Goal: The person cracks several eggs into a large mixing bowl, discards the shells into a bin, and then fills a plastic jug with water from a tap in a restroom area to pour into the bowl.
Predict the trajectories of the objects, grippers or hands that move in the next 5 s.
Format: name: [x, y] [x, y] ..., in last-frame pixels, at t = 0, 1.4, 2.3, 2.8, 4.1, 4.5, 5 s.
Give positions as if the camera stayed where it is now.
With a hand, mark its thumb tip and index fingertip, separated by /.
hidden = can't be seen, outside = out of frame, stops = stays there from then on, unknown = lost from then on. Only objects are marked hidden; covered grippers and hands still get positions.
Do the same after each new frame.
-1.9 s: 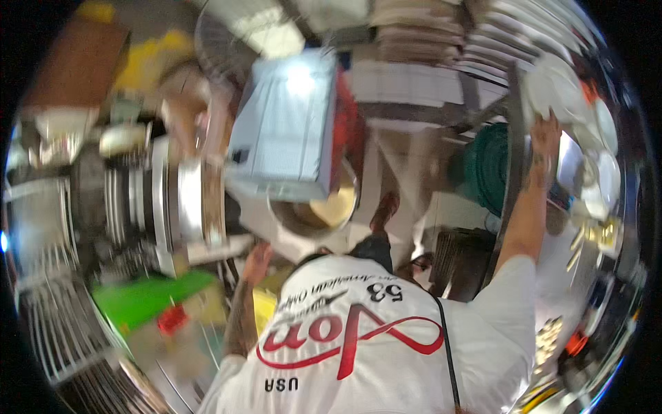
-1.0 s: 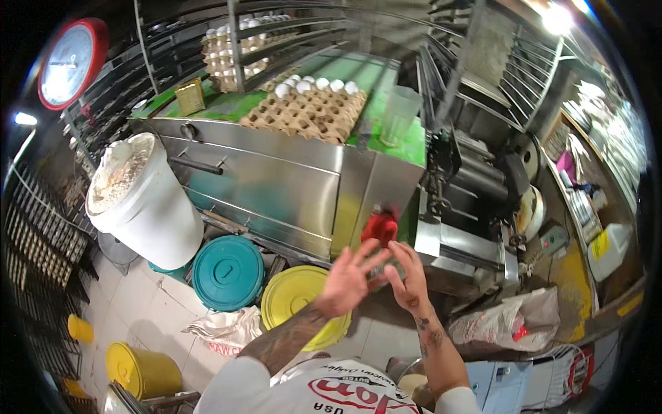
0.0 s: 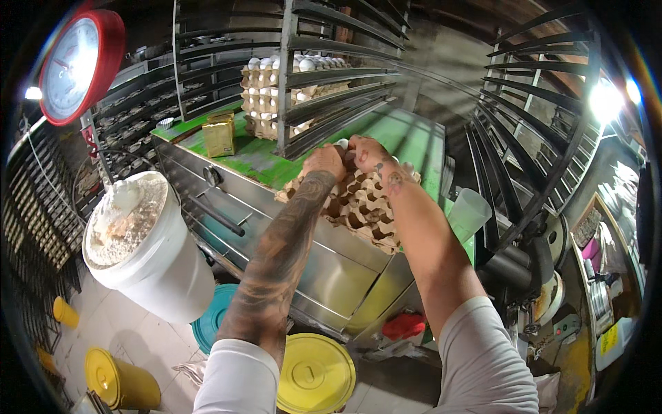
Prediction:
white eggs (first bunch): hidden [410, 254] outside outside outside outside outside
left hand: [339, 163]/[331, 153] [326, 151]/[330, 149] [422, 411]/[422, 404] outside outside outside outside
right hand: [355, 155]/[352, 146] [388, 266]/[411, 236] outside outside outside outside outside

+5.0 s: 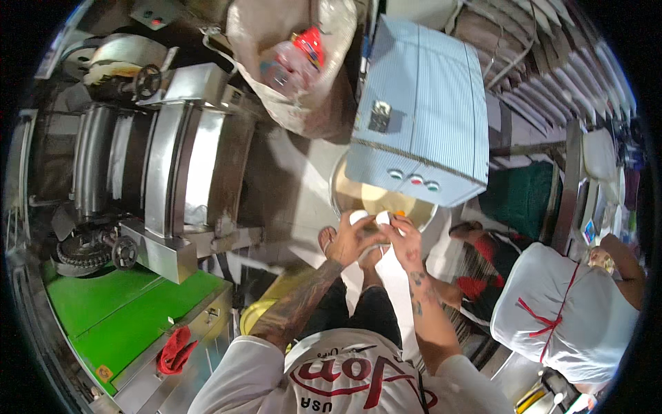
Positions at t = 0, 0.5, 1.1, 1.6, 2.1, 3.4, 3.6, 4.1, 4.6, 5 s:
white eggs (first bunch): [384, 218] [346, 179] [414, 220] [405, 225] [399, 230] [402, 236] [401, 235] [403, 232] [402, 223] [402, 216]
white eggs (second bunch): [358, 217] [322, 213] [367, 215] [354, 219] [354, 208] [349, 210] [352, 211] [355, 209] [349, 207] [361, 209]
left hand: [378, 235]/[371, 217] [333, 220]/[336, 207] [372, 222]/[376, 210] [358, 226]/[365, 219] [358, 214]/[362, 210] [353, 217]/[357, 213] [357, 219]/[362, 214] [360, 215]/[365, 210] [350, 214]/[358, 211] [373, 223]/[371, 210]
right hand: [383, 228]/[389, 220] [340, 154]/[337, 141] [410, 230]/[415, 216] [401, 227]/[407, 220] [396, 230]/[401, 225] [399, 238]/[402, 230] [397, 239]/[401, 231] [398, 237]/[405, 223] [403, 238]/[403, 216] [393, 220]/[398, 203]

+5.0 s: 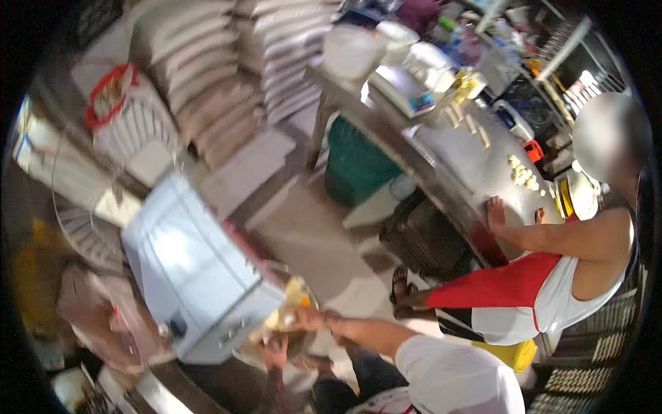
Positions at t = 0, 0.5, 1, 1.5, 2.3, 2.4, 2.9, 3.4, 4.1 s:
white eggs (first bunch): [293, 315] [284, 313] [277, 321] [272, 322] stops
white eggs (second bunch): [269, 341] [266, 322] [261, 330] hidden hidden hidden hidden hidden hidden
left hand: [285, 339]/[276, 332] [289, 325]/[276, 317] [280, 329]/[273, 323] [277, 327]/[270, 322] [273, 333]/[263, 329] [274, 333]/[265, 325] stops
right hand: [289, 327]/[280, 312] [289, 321]/[282, 309] [283, 327]/[276, 313] [275, 326]/[274, 318] [272, 334]/[266, 323] [272, 330]/[266, 317] stops

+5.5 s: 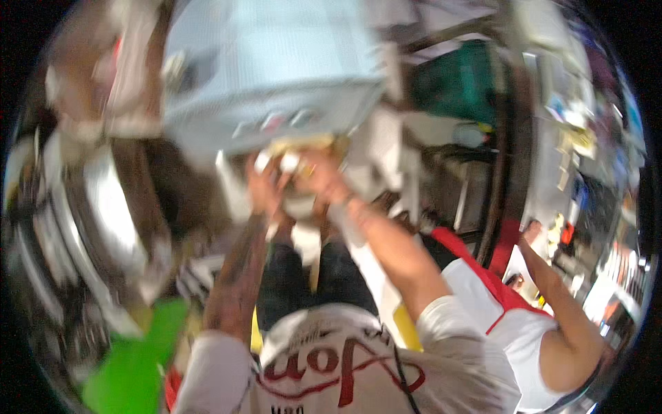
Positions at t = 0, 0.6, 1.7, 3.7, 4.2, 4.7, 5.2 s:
white eggs (second bunch): [263, 161] [237, 182] [267, 200] hidden [287, 169] [290, 180] [284, 180]
left hand: [286, 175]/[279, 157] [252, 183]/[245, 173] [274, 206]/[266, 191] [279, 205]/[275, 195] [288, 187]/[286, 165] [290, 189]/[290, 172] [284, 190]/[278, 172]
right hand: [293, 180]/[288, 160] [274, 176]/[273, 166] [290, 211]/[288, 192] [320, 193]/[319, 176] [288, 179]/[295, 167] [292, 190]/[291, 174] [295, 186]/[286, 168]

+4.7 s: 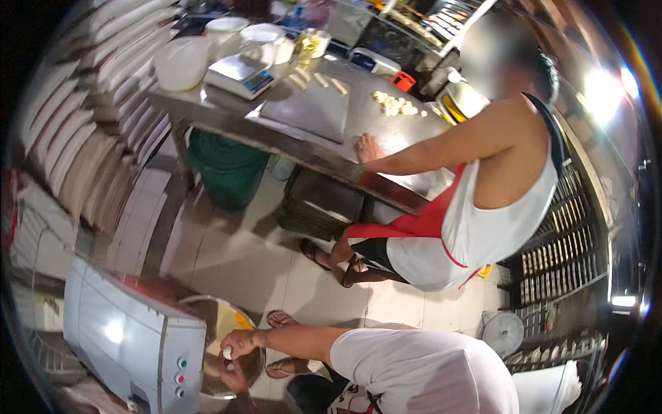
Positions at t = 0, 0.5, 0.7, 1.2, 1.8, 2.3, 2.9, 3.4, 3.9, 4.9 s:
white eggs (second bunch): [228, 354] [222, 360] [229, 363] [229, 372] [240, 379] [239, 341] [231, 343] [224, 350] [231, 361] hidden
left hand: [234, 358]/[222, 350] [230, 364]/[216, 360] [236, 368]/[222, 364] [238, 381]/[239, 377] [225, 377]/[224, 371] [231, 352]/[235, 348] [239, 351]/[224, 344] [230, 361]/[216, 356] [237, 370]/[223, 366] outside
right hand: [234, 358]/[224, 351] [229, 357]/[214, 354] [236, 366]/[220, 358] [225, 368]/[224, 369] outside/[183, 413] [248, 343]/[232, 339] [237, 350]/[230, 340] [230, 352]/[213, 346] [235, 361]/[236, 350] outside

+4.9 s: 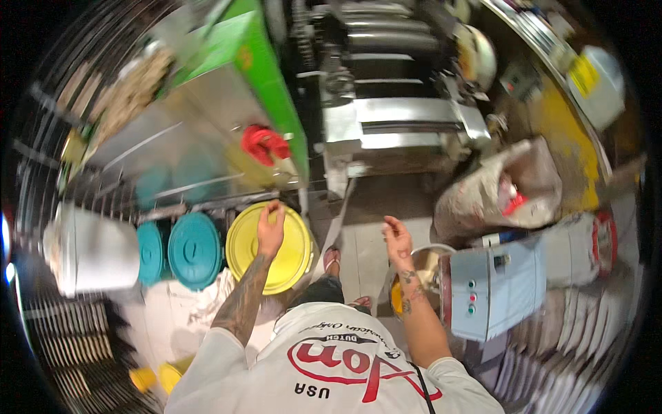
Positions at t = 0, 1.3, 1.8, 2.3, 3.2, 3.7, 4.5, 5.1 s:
white eggs (third bunch): hidden [173, 41] [155, 54] [158, 53] [328, 184] [377, 216] [380, 231] [395, 254]
white eggs (fourth bunch): hidden [76, 109] [76, 109] [76, 109] [139, 69] [119, 66] hidden hidden
left hand: [282, 209]/[277, 204] [225, 272]/[224, 270] [225, 281]/[225, 280] [220, 267]/[220, 265] [139, 78]/[140, 66] [121, 59]/[119, 58] [123, 69]/[121, 70] [180, 79]/[187, 72]
right hand: [386, 223]/[387, 217] [174, 43]/[170, 31] [154, 50]/[160, 42] [162, 52]/[163, 49] [327, 197]/[331, 170] [371, 220]/[381, 205] [369, 239]/[385, 223] [382, 256]/[396, 242]

